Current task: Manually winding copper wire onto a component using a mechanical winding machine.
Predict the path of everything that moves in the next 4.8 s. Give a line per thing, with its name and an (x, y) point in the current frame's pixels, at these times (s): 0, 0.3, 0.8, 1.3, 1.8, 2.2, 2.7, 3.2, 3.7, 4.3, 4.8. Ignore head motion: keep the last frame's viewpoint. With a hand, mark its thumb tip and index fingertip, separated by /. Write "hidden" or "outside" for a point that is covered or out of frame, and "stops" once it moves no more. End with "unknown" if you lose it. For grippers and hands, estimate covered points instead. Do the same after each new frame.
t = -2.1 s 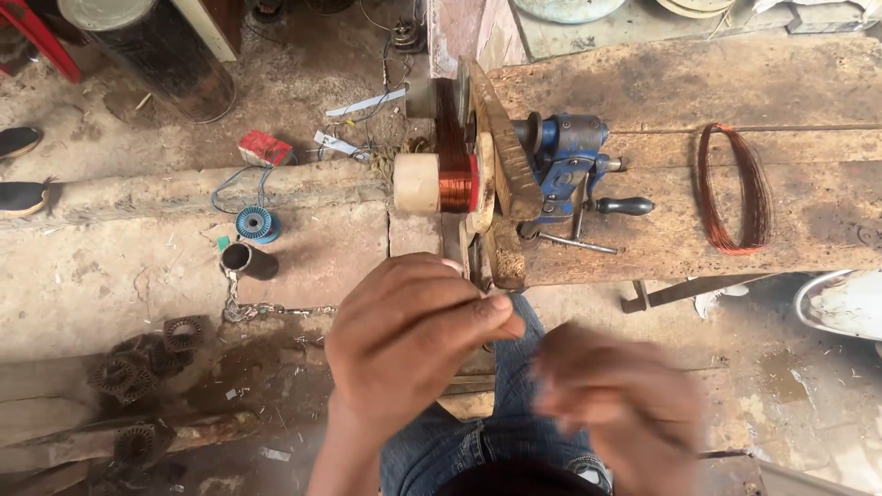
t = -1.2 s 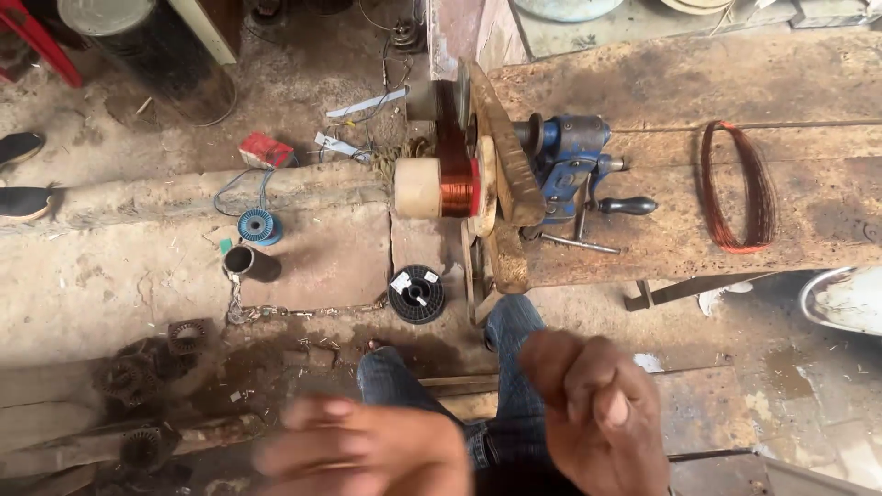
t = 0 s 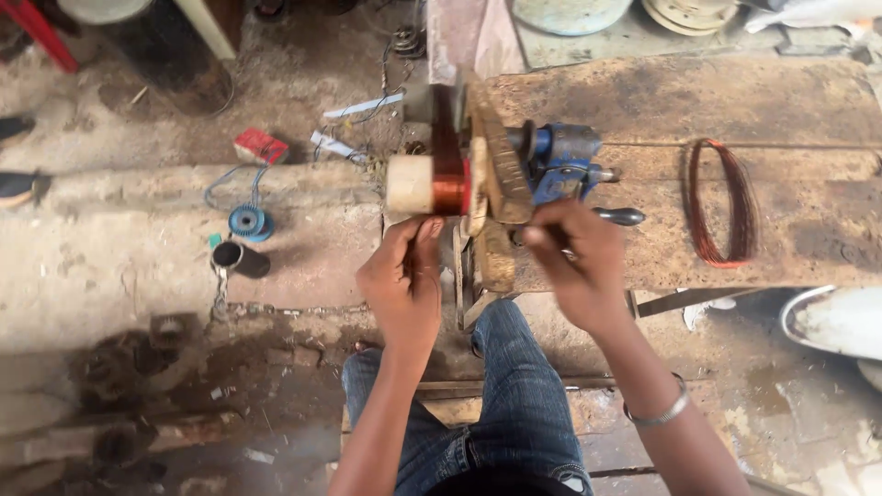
copper wire coil: (448, 163) (448, 163) (449, 141) (441, 122) (430, 129) (424, 131) (370, 137) (436, 333) (457, 349) (464, 331) (478, 340)
wooden winding frame with two bobbins: (488, 172) (491, 172) (491, 161) (489, 133) (479, 117) (477, 119) (487, 129) stops
left hand: (431, 226)/(433, 218) (410, 211)/(411, 203) (421, 44)/(440, 96) (402, 33)/(425, 87) (468, 21)/(436, 58) (442, 24)/(439, 67) (305, 24)/(317, 38) (410, 274)/(424, 316) (433, 295)/(455, 311) (458, 336)/(453, 329) (462, 322)/(465, 316)
right hand: (533, 220)/(541, 226) (513, 258)/(517, 241) (411, 245)/(454, 170) (434, 242)/(443, 192) (445, 180)/(419, 173) (430, 178)/(413, 177) (409, 194)/(404, 191) (446, 322)/(444, 330) (472, 323)/(468, 325) (483, 325)/(471, 311) (482, 300)/(484, 301)

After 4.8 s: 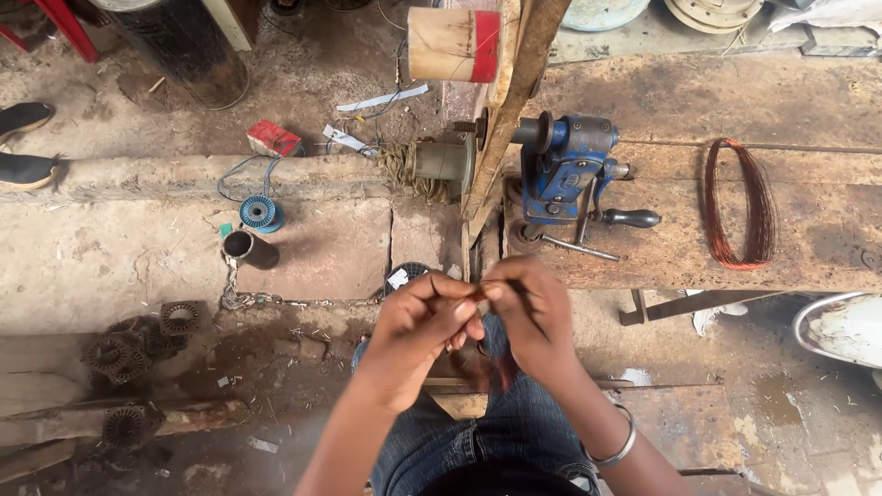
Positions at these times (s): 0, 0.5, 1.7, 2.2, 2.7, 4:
copper wire coil: (485, 331) (481, 336) (479, 357) (472, 337) (738, 203) (738, 203)
wooden winding frame with two bobbins: (503, 117) (503, 117) (503, 117) (503, 117) (503, 117) (484, 142)
blue winder crank with black handle: (624, 218) (624, 218) (624, 218) (624, 218) (624, 218) (643, 206)
left hand: (470, 309)/(473, 303) (450, 301)/(469, 289) (468, 334)/(481, 337) (362, 287)/(376, 274) (407, 272)/(403, 243) (445, 320)/(456, 332)
right hand: (491, 288)/(493, 289) (493, 297)/(473, 286) (493, 325)/(488, 357) (592, 369)/(595, 371) (755, 285)/(770, 286) (624, 199)/(633, 215)

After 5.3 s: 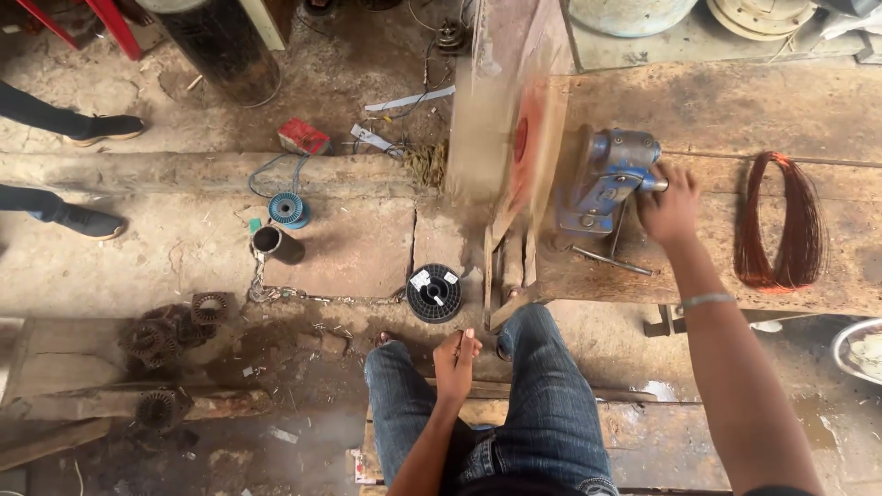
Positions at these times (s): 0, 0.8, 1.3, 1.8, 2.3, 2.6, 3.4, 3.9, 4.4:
wooden winding frame with two bobbins: (524, 158) (521, 150) (522, 149) (519, 162) (531, 139) (530, 166) (530, 145) (536, 150) (558, 137)
blue winder crank with black handle: (657, 183) (741, 183) (669, 140) (656, 246) (727, 245) (728, 214) (800, 211) stops
thin copper wire strand: (469, 331) (470, 330) (473, 330) (443, 320) (435, 283) (424, 240) (491, 234) (481, 270) (471, 295)
left hand: (469, 331)/(477, 347) (471, 332)/(478, 349) (473, 331)/(480, 351) (441, 325)/(448, 351) (431, 283)/(441, 321) (416, 242)/(446, 260) (489, 237)/(481, 216) (482, 274)/(492, 294) (472, 299)/(480, 317)
right hand: (641, 185)/(644, 177) (761, 167)/(747, 159) (666, 124)/(661, 120) (654, 260)/(656, 249) (701, 235)/(708, 236) (707, 211)/(717, 216) (577, 285)/(595, 245) (551, 307)/(549, 246) (578, 262)/(634, 192)

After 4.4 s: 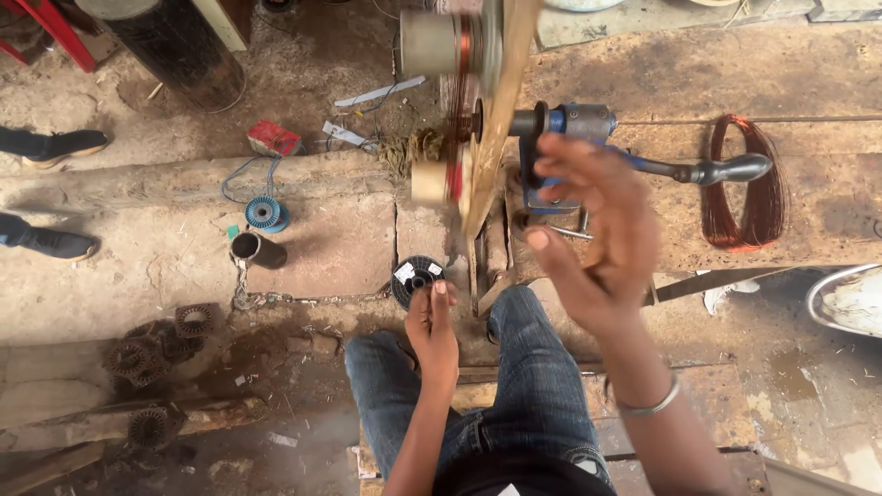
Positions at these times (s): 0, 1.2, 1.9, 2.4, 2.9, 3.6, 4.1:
thin copper wire strand: (441, 284) (446, 308) (455, 307) (458, 303) (475, 308) (480, 317) (485, 328)
left hand: (442, 288)/(452, 305) (444, 312)/(458, 322) (415, 311)/(431, 272) (438, 309)/(454, 258) (464, 315)/(465, 301) (469, 324)/(463, 297) (471, 329)/(467, 314)
right hand: (523, 241)/(566, 166) (488, 211)/(483, 194) (463, 319)/(459, 315) (464, 321)/(464, 313) (487, 313)/(485, 316) (493, 326)/(491, 319) (496, 332)/(495, 327)

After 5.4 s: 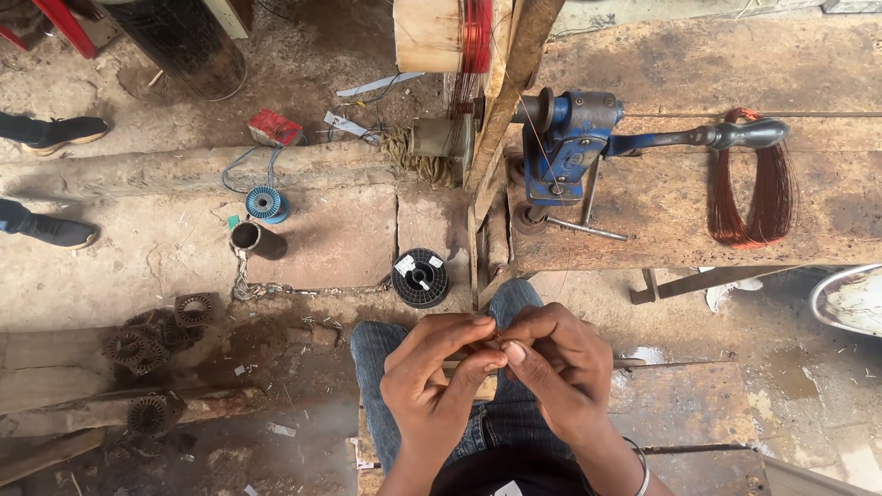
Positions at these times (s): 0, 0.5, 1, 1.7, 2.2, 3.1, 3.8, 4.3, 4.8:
thin copper wire strand: (499, 340) (493, 347) (503, 350) (498, 362) (503, 385) (505, 356) (513, 354) (502, 359) (534, 386)
left hand: (495, 354)/(482, 319) (475, 343)/(474, 336) (489, 345)/(489, 341) (494, 356)/(489, 348) (497, 381)/(495, 368) (503, 358)/(502, 351) (501, 358)/(498, 337) (484, 356)/(478, 350) (520, 387)/(527, 359)
right hand: (515, 344)/(512, 342) (515, 349)/(513, 351) (524, 344)/(519, 345) (508, 367)/(505, 365) (511, 384)/(512, 386) (497, 364)/(502, 359) (511, 364)/(513, 353) (527, 368)/(519, 369) (543, 386)/(545, 386)

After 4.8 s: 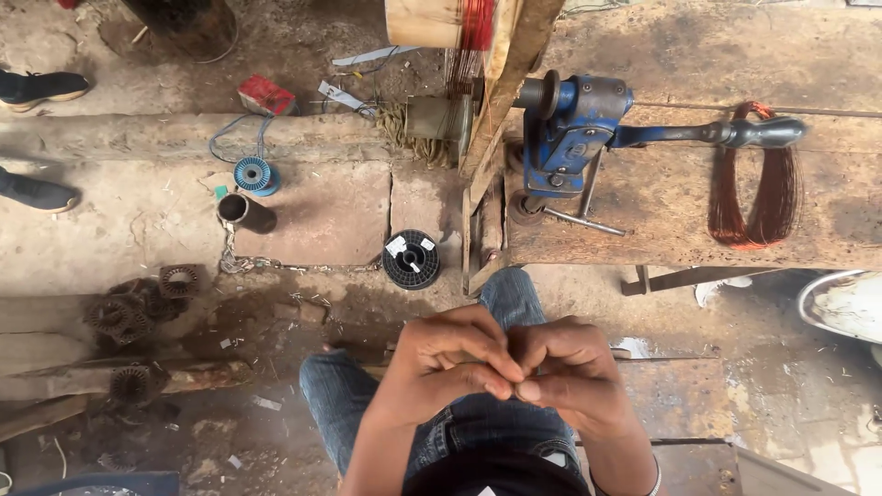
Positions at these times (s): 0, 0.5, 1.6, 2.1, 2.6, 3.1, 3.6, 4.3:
thin copper wire strand: (520, 386) (515, 352) (527, 335) (503, 325) (512, 346) (526, 343) (521, 355) (511, 355)
left hand: (505, 387)/(514, 358) (496, 347)/(497, 331) (511, 348)/(517, 335) (484, 330)/(488, 317) (482, 357)/(496, 343) (494, 354)/(506, 343) stops
right hand: (529, 387)/(531, 386) (529, 360)/(521, 356) (547, 342)/(541, 339) (517, 334)/(517, 319) (536, 361)/(529, 367) (547, 347)/(540, 350) (529, 370)/(528, 371) (536, 355)/(525, 355)

